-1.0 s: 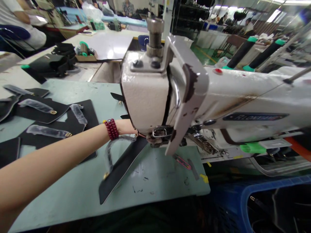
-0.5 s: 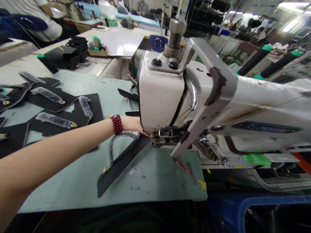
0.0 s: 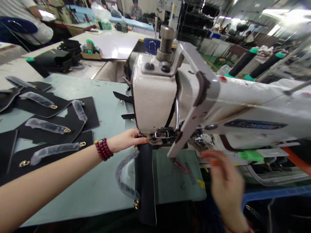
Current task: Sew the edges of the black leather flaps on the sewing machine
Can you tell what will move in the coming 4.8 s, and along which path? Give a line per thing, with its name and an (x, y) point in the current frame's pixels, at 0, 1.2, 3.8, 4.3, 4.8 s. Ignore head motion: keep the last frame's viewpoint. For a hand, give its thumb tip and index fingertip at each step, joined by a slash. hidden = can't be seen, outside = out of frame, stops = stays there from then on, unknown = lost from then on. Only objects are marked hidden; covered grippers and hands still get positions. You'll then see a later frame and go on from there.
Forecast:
black leather flap with wrapped handle: (143, 178) (144, 175) (106, 165) stops
black leather flap with wrapped handle: (49, 157) (49, 157) (66, 169) (125, 157) (132, 132)

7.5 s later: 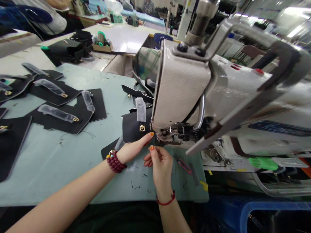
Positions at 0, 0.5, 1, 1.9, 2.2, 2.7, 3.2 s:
black leather flap with wrapped handle: (110, 151) (110, 151) (110, 151) hidden hidden hidden (141, 123)
black leather flap with wrapped handle: (137, 124) (134, 133) (132, 143) (129, 150) (128, 151) (128, 149) (135, 149)
right hand: (152, 146)/(147, 154) (154, 149)/(150, 161) (164, 147)/(160, 156) (157, 144)/(156, 157) (157, 143)/(155, 155) (158, 143)/(155, 155) (174, 157)/(173, 158)

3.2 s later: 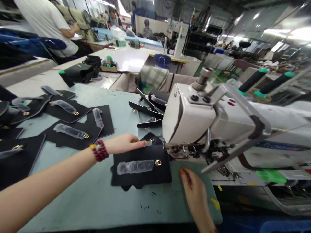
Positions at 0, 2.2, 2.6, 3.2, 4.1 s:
black leather flap with wrapped handle: (141, 166) (141, 166) (140, 163) (129, 158) (126, 157)
left hand: (145, 145)/(136, 148) (160, 107)/(164, 106) (138, 201)/(145, 182) (152, 164)/(156, 148) (155, 162)/(155, 149)

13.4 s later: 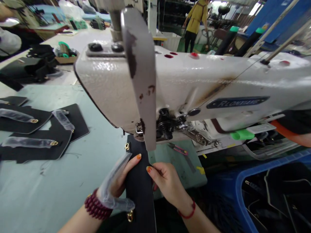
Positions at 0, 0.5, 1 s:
black leather flap with wrapped handle: (140, 184) (140, 182) (139, 171)
left hand: (133, 166)/(141, 155) (139, 165)/(142, 151) (139, 162)/(140, 142)
right hand: (147, 167)/(154, 182) (147, 161)/(153, 177) (145, 148)/(151, 163)

